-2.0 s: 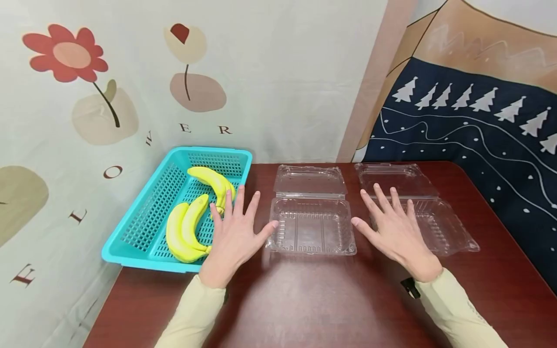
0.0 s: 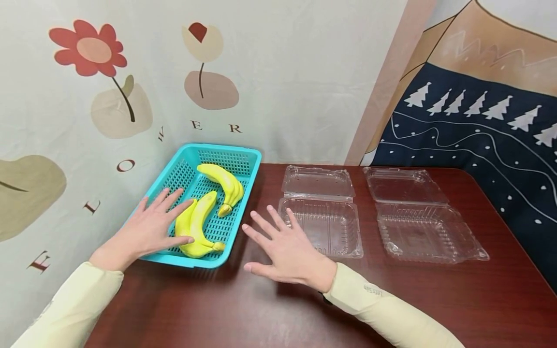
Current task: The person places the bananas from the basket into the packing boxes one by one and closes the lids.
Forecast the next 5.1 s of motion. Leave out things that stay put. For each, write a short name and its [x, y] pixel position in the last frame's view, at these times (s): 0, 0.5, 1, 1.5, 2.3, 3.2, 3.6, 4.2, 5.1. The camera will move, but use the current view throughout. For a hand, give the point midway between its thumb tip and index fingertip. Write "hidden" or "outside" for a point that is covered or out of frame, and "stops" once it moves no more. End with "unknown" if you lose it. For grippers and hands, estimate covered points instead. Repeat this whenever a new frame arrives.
yellow banana bunch: [195, 228] [195, 228] [194, 228] [196, 230] [195, 229] [190, 213] [198, 209] [223, 203] [283, 206]
left hand: [185, 221] [183, 234] [185, 240] [185, 236] [189, 240] [190, 224] [193, 220] [221, 216] [280, 217]

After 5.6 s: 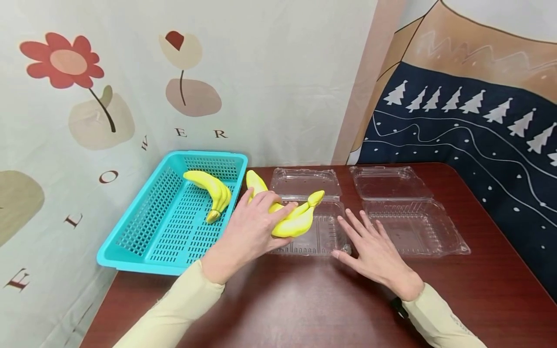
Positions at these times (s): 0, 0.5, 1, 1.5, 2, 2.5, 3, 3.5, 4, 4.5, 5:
yellow banana bunch: [284, 213] [301, 219] [308, 224] stops
left hand: [288, 224] [304, 229] [314, 232] [318, 234] [318, 231] stops

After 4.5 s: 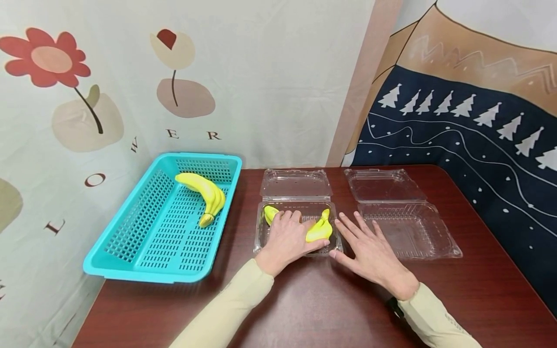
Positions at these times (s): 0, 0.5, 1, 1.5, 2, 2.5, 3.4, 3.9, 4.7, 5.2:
left hand: [314, 233] [312, 232] [305, 226] [285, 215] [267, 205] [259, 197] [253, 189] [252, 187] stops

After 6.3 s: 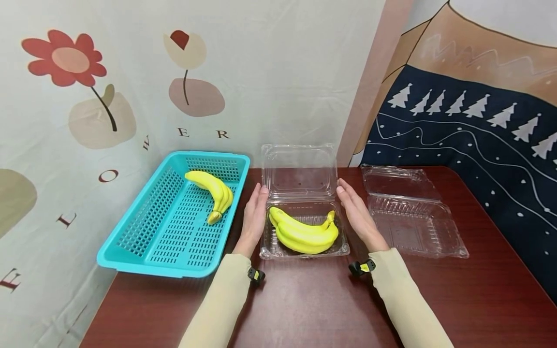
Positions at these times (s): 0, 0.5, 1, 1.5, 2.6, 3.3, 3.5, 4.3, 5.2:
clear plastic clamshell box: [302, 206] [302, 208] [304, 211] [305, 217] [307, 230] stops
left hand: [253, 186] [253, 186] [251, 188] [249, 192] [254, 209] [256, 214] [256, 216] [258, 236] [259, 242]
right hand: [332, 184] [333, 186] [336, 188] [338, 194] [342, 211] [338, 221] [338, 224] [337, 234] [338, 236]

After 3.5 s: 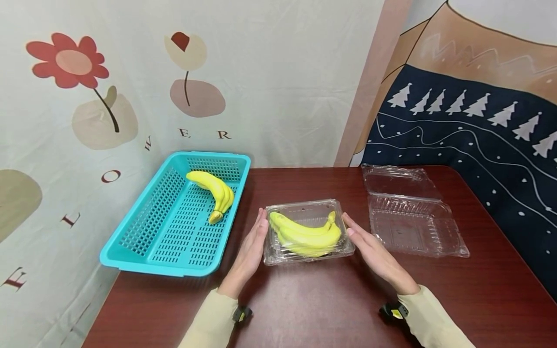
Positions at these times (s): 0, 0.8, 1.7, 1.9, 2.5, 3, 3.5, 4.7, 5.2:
left hand: [257, 215] [259, 236] [259, 241] [260, 241] [261, 239] [260, 238] [261, 237] [261, 236] [262, 232]
right hand: [338, 223] [337, 233] [338, 235] [339, 236] [338, 236] [338, 234] [337, 233] [338, 233] [334, 228]

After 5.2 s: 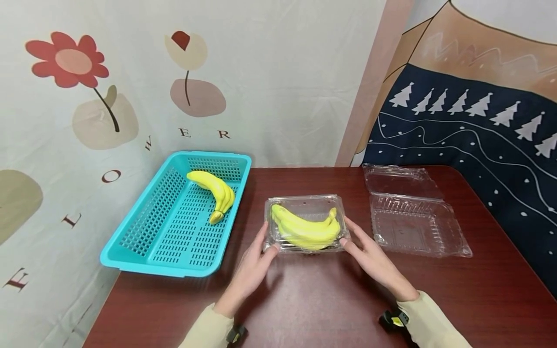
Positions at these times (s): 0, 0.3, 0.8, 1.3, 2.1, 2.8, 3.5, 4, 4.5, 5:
yellow banana bunch: [305, 229] [304, 223] [302, 212] [302, 206] stops
clear plastic clamshell box: [306, 224] [304, 218] [302, 207] [302, 201] stops
left hand: [263, 232] [262, 224] [261, 210] [261, 203] [265, 206] [268, 212] [236, 202] [223, 194] [210, 189] [214, 187]
right hand: [335, 229] [333, 222] [329, 210] [327, 202] [329, 207] [316, 213] [277, 223] [246, 241] [220, 254] [211, 264]

